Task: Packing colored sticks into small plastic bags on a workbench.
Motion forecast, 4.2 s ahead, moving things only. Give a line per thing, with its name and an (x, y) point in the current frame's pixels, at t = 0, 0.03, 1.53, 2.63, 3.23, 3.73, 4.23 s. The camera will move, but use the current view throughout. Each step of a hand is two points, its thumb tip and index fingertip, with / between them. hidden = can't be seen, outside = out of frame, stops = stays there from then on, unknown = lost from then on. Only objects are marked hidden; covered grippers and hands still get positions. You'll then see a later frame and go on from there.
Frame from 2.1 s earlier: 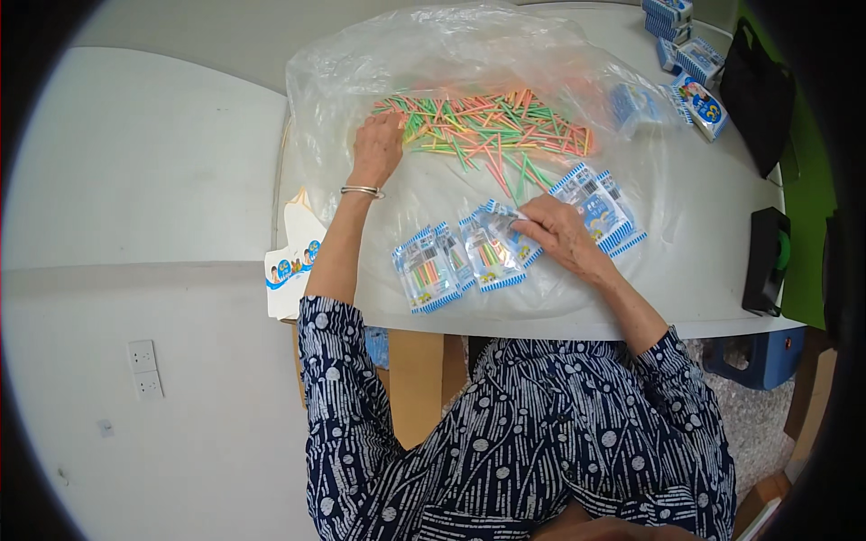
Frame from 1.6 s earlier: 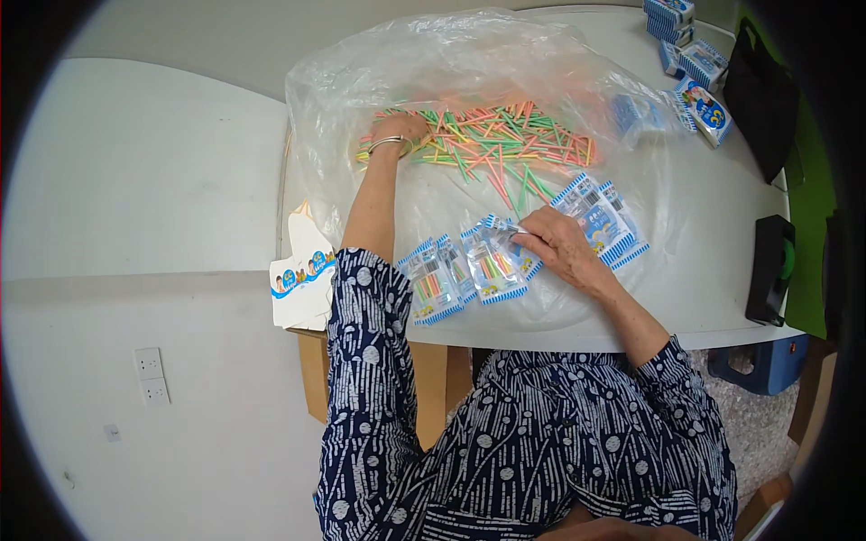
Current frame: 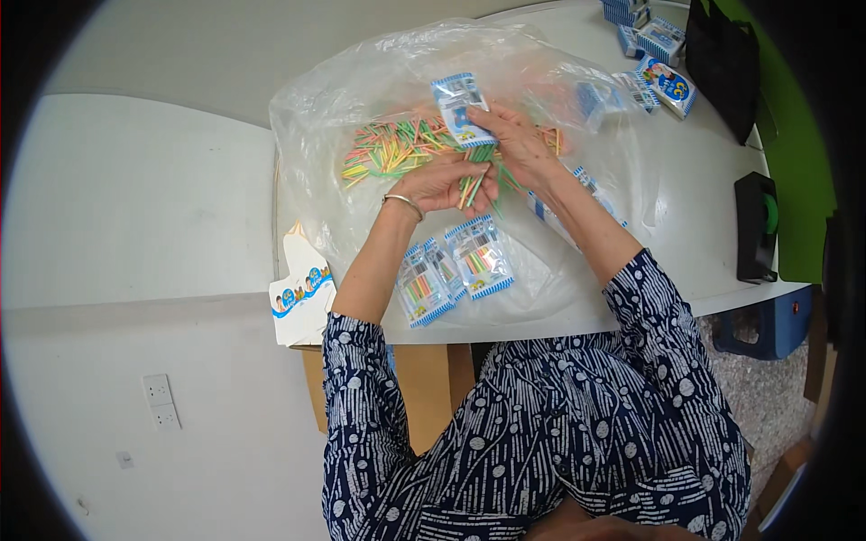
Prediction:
small clear bag with blue striped edges: (463, 111) (460, 112) (498, 188) (510, 207) (487, 168) stops
bunch of mostly green and pink sticks: (475, 176) (475, 177) (423, 131) (461, 161) (492, 175) stops
left hand: (486, 165)/(491, 173) (487, 165)/(493, 172) (438, 116)/(461, 124) (472, 149)/(501, 157) (475, 160)/(460, 122) (479, 158)/(465, 119) (487, 157)/(475, 124)
right hand: (476, 106)/(465, 113) (471, 109)/(460, 117) (510, 186)/(505, 195) (510, 208)/(502, 213) (503, 173)/(496, 179) (499, 170)/(487, 167) (497, 182)/(492, 184)

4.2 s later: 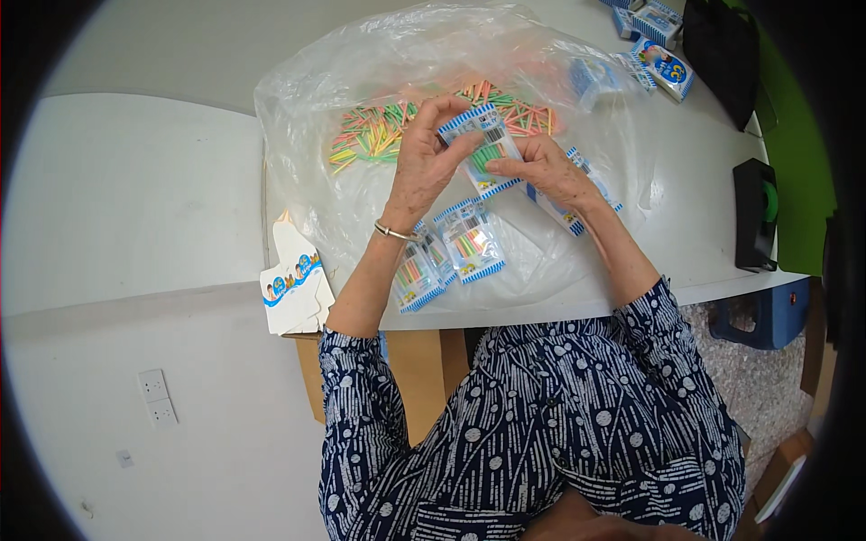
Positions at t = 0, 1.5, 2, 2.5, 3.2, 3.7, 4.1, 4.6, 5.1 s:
small clear bag with blue striped edges: (483, 150) (457, 237) stops
small clear bag with blue striped edges: hidden (547, 184) (530, 185) (508, 217) (504, 241) stops
bunch of pink and green sticks: hidden hidden hidden hidden hidden (457, 156) (454, 155) (435, 139) (411, 130)
left hand: (480, 139)/(467, 104) (517, 174)/(505, 148) (509, 175)/(510, 167) (464, 163)/(458, 155) (505, 171)/(451, 140) (478, 178)/(434, 133) (476, 172)/(441, 145) (441, 151)/(437, 146) (424, 141)/(421, 138)
right hand: (490, 164)/(484, 166) (568, 176)/(574, 165) (536, 185)/(533, 178) (516, 212)/(534, 216) (508, 242)/(520, 237) stops

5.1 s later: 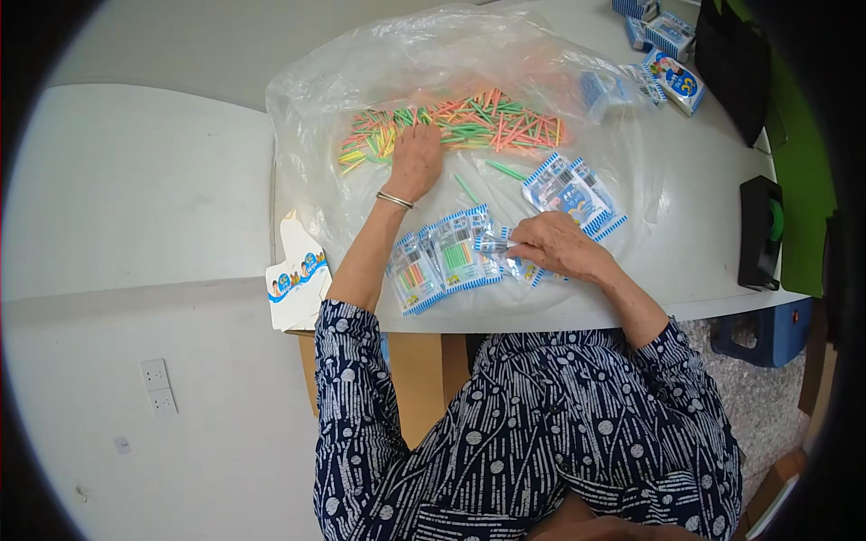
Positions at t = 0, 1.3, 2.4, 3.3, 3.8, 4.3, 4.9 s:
small clear bag with blue striped edges: (511, 252) (525, 221) (530, 217) (535, 178) (554, 165) (554, 167) (547, 175)
bunch of pink and green sticks: (424, 130) (470, 151) (478, 167) (540, 187) (555, 174) (556, 177) (549, 184)
left hand: (437, 142)/(434, 138) (490, 147)/(510, 147) (492, 165)/(506, 154) (468, 167)/(454, 131) (436, 159)/(437, 155) (476, 189)/(474, 173) (425, 171)/(418, 159)
right hand: (515, 254)/(526, 248) (533, 222)/(530, 228) (537, 219)/(532, 225) (552, 178)/(537, 176) (565, 166)/(549, 157) (565, 167)/(549, 162) (558, 173)/(545, 172)

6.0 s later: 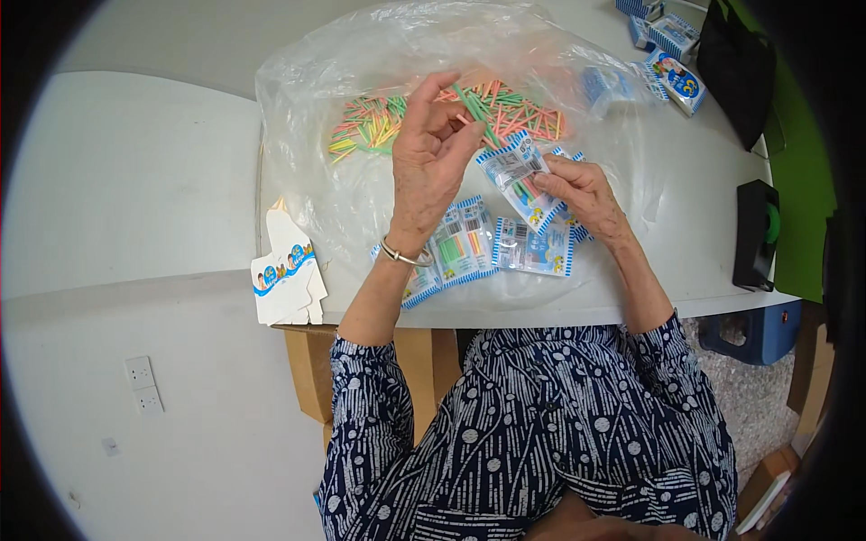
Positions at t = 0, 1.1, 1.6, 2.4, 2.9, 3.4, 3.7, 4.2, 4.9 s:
small clear bag with blue striped edges: (522, 180) (524, 183) (519, 163) (514, 186) (505, 199) (507, 209) (502, 218) (438, 239) (453, 264)
few green sticks: (478, 116) (503, 147) hidden hidden hidden hidden hidden hidden hidden
left hand: (484, 130)/(456, 78) (491, 143)/(489, 133) (512, 161)/(508, 143) (519, 176)/(510, 146) (514, 191)/(505, 164) (515, 198)/(511, 179) (501, 204)/(499, 181) (437, 224)/(429, 203) (506, 232)/(499, 205)
right hand: (539, 182)/(524, 176) (540, 172)/(524, 155) (541, 160)/(526, 138) (523, 202)/(516, 205) (515, 212)/(514, 217) (510, 223)/(521, 234) (508, 230)/(517, 239) (539, 239)/(537, 215) (534, 233)/(524, 205)

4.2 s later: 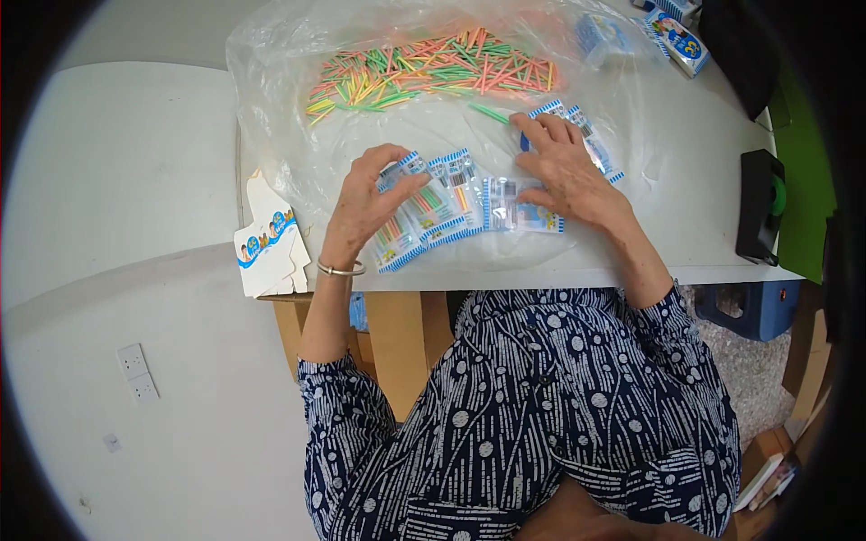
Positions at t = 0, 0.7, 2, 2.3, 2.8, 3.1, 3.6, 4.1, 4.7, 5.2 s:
small clear bag with blue striped edges: (422, 197) (438, 223) stops
small clear bag with blue striped edges: (522, 206) (514, 194) (490, 185) (492, 182) (492, 190) (488, 190) (493, 192) (493, 161) (490, 58) (475, 49)
bunch of mostly yellow sticks: hidden hidden hidden hidden hidden (323, 102) (325, 98) (341, 82) (451, 79) (419, 59)
left hand: (421, 181)/(412, 159) (497, 189)/(489, 161) (340, 99)/(337, 79) (325, 110)/(319, 88) (321, 113)/(320, 82) (322, 117)/(317, 98) (323, 106)/(317, 96) (343, 69)/(351, 70) (452, 56)/(450, 47) (412, 40)/(428, 33)
right hand: (532, 196)/(529, 171) (526, 189)/(515, 160) (504, 168)/(528, 173) (504, 174)/(521, 175) (504, 183)/(517, 182) (501, 185)/(513, 183) (502, 183)/(514, 181) (510, 160)/(521, 164) (487, 58)/(469, 55) (487, 47)/(474, 46)

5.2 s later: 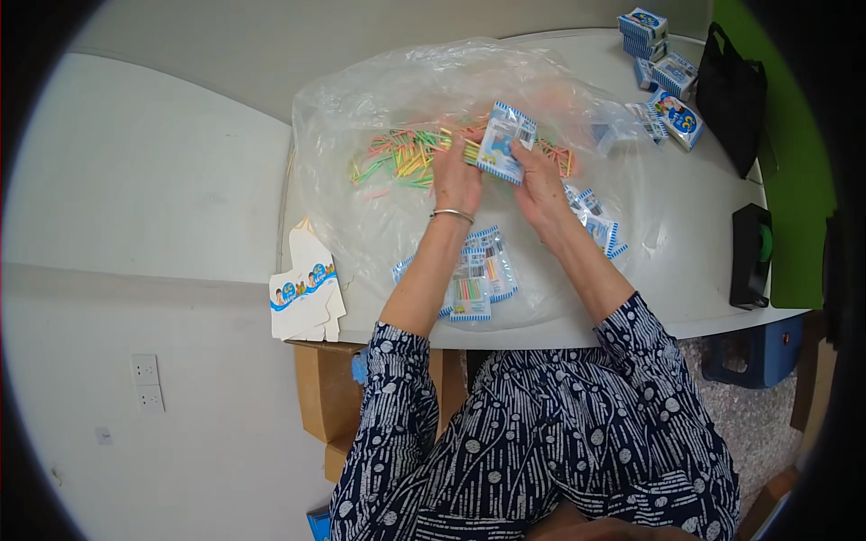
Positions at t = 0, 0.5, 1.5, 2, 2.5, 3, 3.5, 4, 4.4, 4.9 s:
small clear bag with blue striped edges: (506, 142) (513, 165) (508, 188) (513, 200) (514, 201) (520, 213) (516, 190) (507, 190) (510, 202) (510, 194)
bunch of mostly yellow sticks: (463, 146) (451, 139) (432, 140) (442, 139) (457, 158) (483, 173) (501, 174) (515, 199) (512, 213) (513, 204)
left hand: (458, 129)/(471, 125) (447, 126)/(466, 129) (437, 119)/(454, 126) (439, 121)/(461, 127) (452, 140)/(477, 142) (491, 165)/(507, 165) (483, 165)/(480, 140) (511, 181)/(503, 155) (515, 190)/(507, 155) (507, 195)/(502, 153)
right hand: (516, 140)/(506, 138) (520, 162)/(515, 166) (517, 187)/(520, 200) (520, 200)/(525, 215) (521, 203)/(519, 214) (523, 203)/(519, 211) (524, 186)/(515, 187) (515, 204)/(513, 206) (515, 206)/(518, 212) (514, 216)/(511, 216)

